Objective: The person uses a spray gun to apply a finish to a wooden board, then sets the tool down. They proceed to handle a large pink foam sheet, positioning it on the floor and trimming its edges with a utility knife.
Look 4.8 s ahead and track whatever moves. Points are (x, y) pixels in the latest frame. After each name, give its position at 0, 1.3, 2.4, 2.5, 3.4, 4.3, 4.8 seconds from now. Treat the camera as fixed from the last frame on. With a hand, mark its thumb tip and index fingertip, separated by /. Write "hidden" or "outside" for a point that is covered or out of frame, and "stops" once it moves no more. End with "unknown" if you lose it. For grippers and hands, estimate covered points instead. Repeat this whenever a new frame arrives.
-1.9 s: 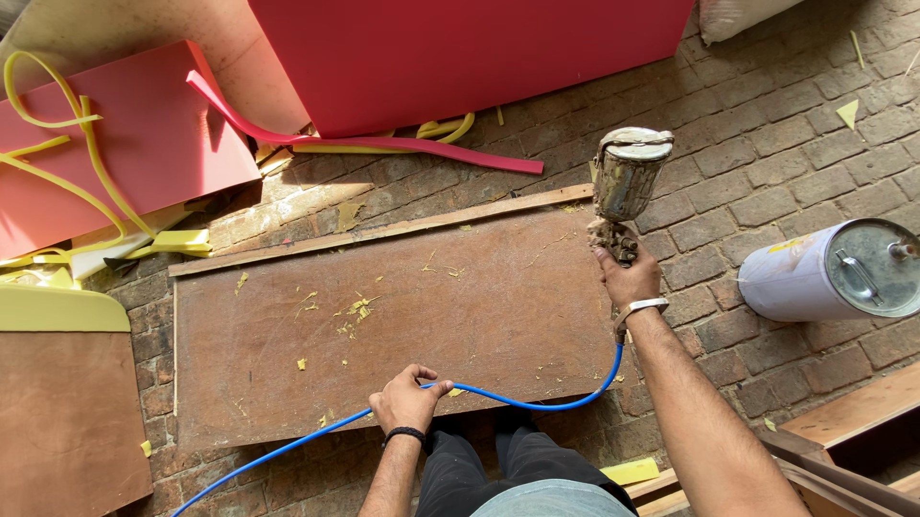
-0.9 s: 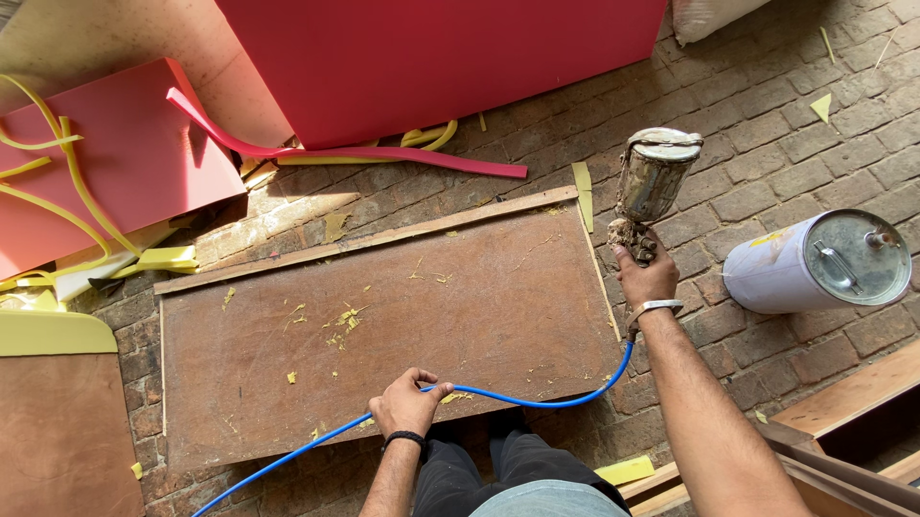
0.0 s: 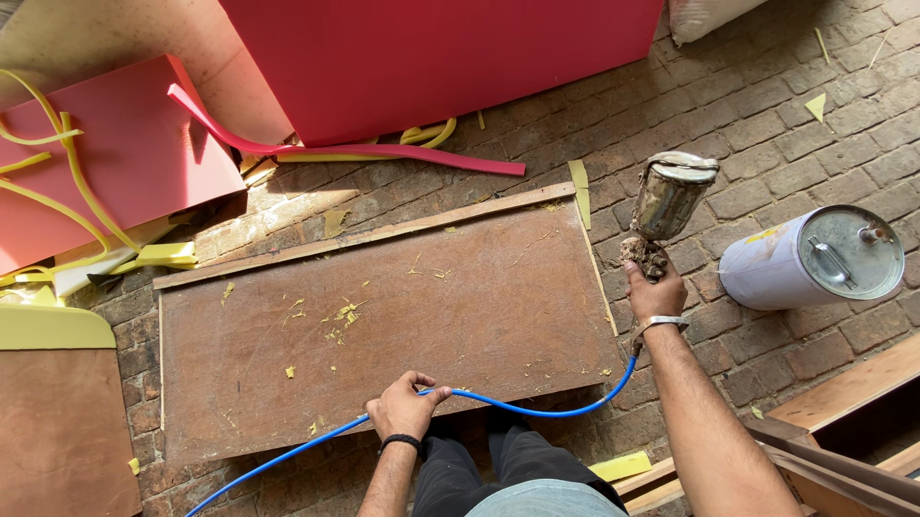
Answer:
metal spray gun with cup: (664, 213) (394, 223) (57, 274) (29, 279) outside outside outside
blue air hose: (446, 392) (269, 453) outside outside outside outside outside
left hand: (451, 392)/(429, 388) (270, 453)/(254, 454) outside outside outside outside outside
right hand: (631, 264)/(644, 261) (386, 282)/(400, 265) (74, 333)/(93, 322) (48, 338)/(68, 330) outside outside outside

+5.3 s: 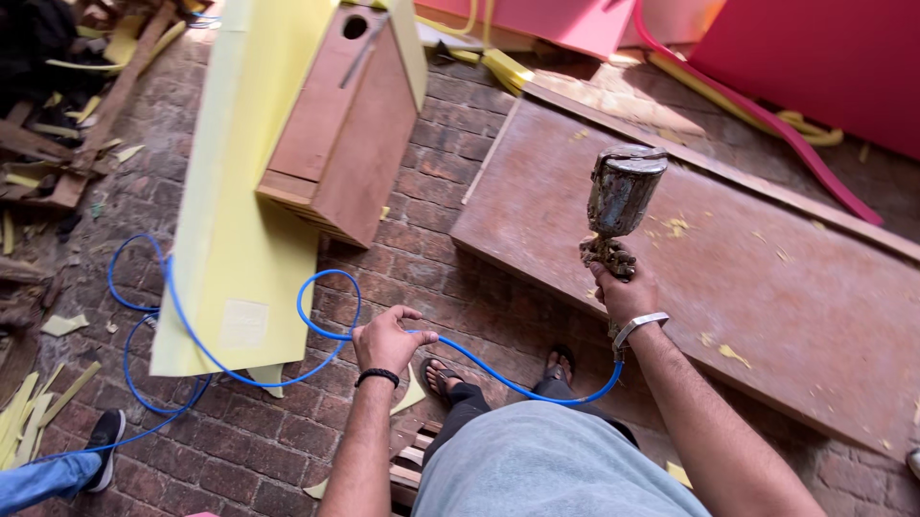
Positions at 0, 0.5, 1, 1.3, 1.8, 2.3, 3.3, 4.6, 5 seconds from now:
metal spray gun with cup: (620, 208) (342, 156) outside outside outside outside outside outside outside
blue air hose: (436, 337) (316, 353) (144, 487) (99, 453) (37, 438) outside outside (31, 280) (89, 276)
left hand: (439, 338)/(419, 320) (199, 354)/(171, 347) outside outside outside outside outside outside outside
right hand: (596, 264)/(606, 246) (327, 218)/(335, 213) outside outside outside outside outside outside outside

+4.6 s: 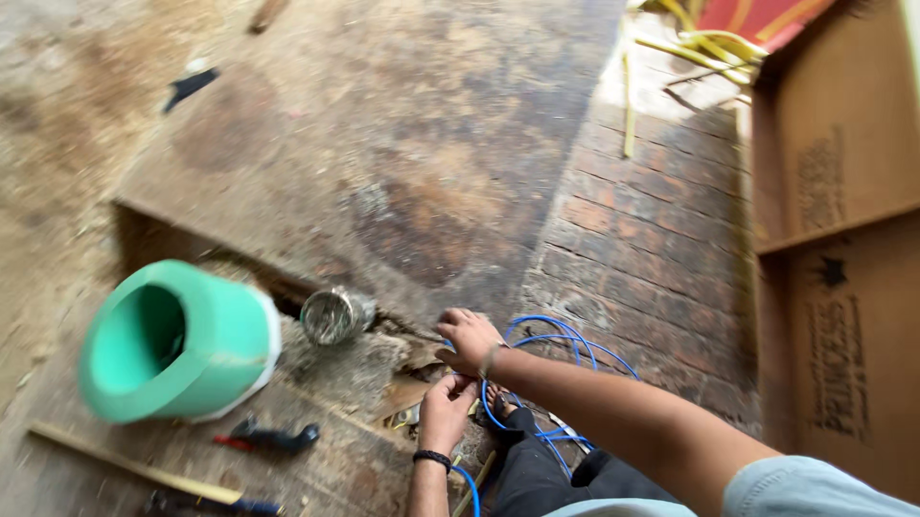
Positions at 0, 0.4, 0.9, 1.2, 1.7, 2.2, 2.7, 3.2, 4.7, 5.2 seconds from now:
blue air hose: (496, 366) (567, 370) (637, 427) (637, 427) (637, 427) (637, 427) (637, 427) hidden hidden hidden
left hand: (477, 386)/(474, 382) (628, 376)/(626, 367) outside outside outside outside outside outside outside outside
right hand: (434, 354)/(434, 332) (716, 417)/(714, 403) outside outside outside outside outside outside outside outside

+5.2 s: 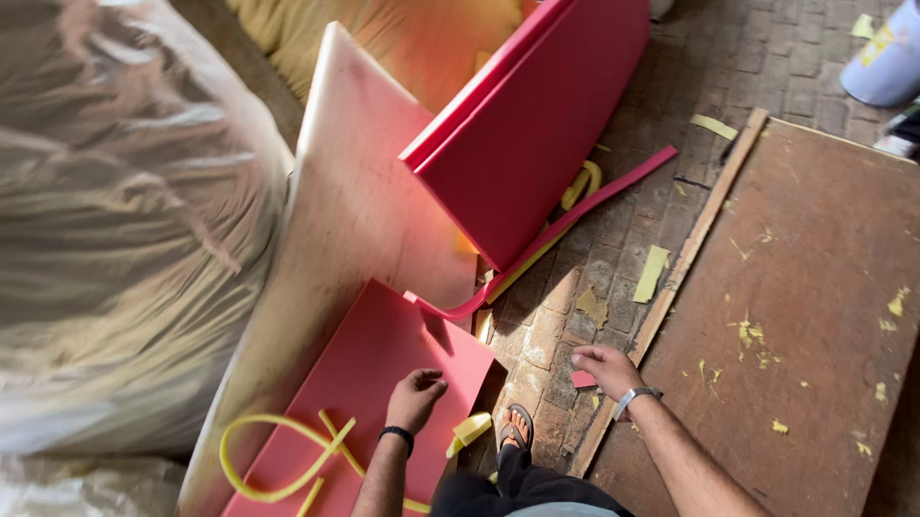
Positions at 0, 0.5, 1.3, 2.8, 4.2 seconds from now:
large pink foam sheet: (532, 122) (532, 122) (552, 121) (592, 111) (821, 219)
left hand: (443, 383)/(438, 375) (467, 241)/(457, 233) (513, 82)/(495, 74) outside outside
right hand: (572, 355)/(571, 349) (596, 278)/(597, 276) (648, 111)/(651, 115) outside outside

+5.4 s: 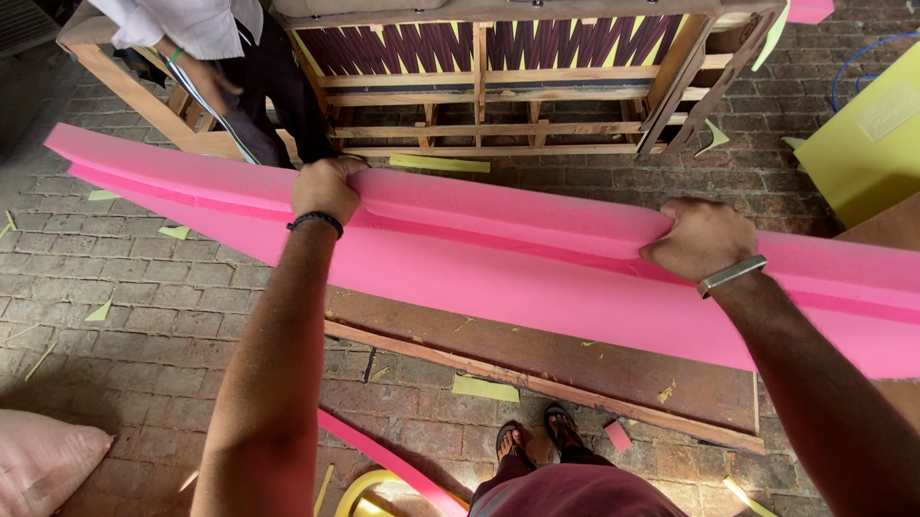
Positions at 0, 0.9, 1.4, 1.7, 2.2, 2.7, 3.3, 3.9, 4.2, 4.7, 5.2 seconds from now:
large pink foam sheet: (482, 258) (538, 219) (571, 256) (536, 237) (701, 275) (741, 296) (730, 333) (698, 366) (693, 370) (689, 367) (683, 366)
left hand: (347, 189)/(364, 166) (535, 266)/(518, 215) (870, 346)/(812, 325) (771, 347)/(715, 346) (725, 365)/(716, 359) (767, 417)/(744, 414) (763, 445)/(744, 445) (717, 432)/(708, 434) (706, 430)/(697, 434) (701, 427)/(693, 433) (701, 431)/(682, 428)
right hand: (644, 249)/(658, 227) (661, 240)/(676, 221) (598, 281)/(587, 260) (617, 331)/(596, 308) (858, 213)/(832, 237) (858, 250)/(824, 250) (820, 306)/(806, 306) (759, 328)/(750, 324) (747, 329)/(739, 327) (745, 330)/(738, 328) (742, 336)/(735, 332)

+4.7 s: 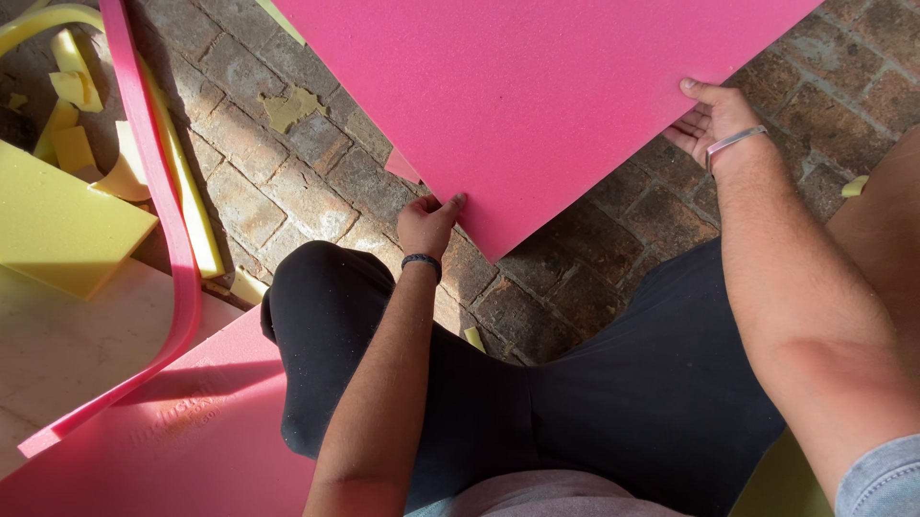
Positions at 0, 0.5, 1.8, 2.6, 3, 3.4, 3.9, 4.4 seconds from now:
large pink foam sheet: (517, 86) (507, 74) outside outside outside (523, 3) outside (532, 28)
left hand: (460, 197)/(451, 205) (458, 203)/(427, 175) (555, 224)/(568, 165) (562, 223)/(572, 159) (545, 204)/(585, 138) (452, 161)/(399, 145) (464, 153)/(417, 157) (426, 140)/(420, 143)
right hand: (681, 83)/(679, 90) (669, 103)/(668, 104) (775, 20)/(751, 74) (756, 43)/(733, 79) (734, 4)/outside (508, 85)/(554, 8) (534, 66)/(573, 1) (693, 29)/(727, 43)

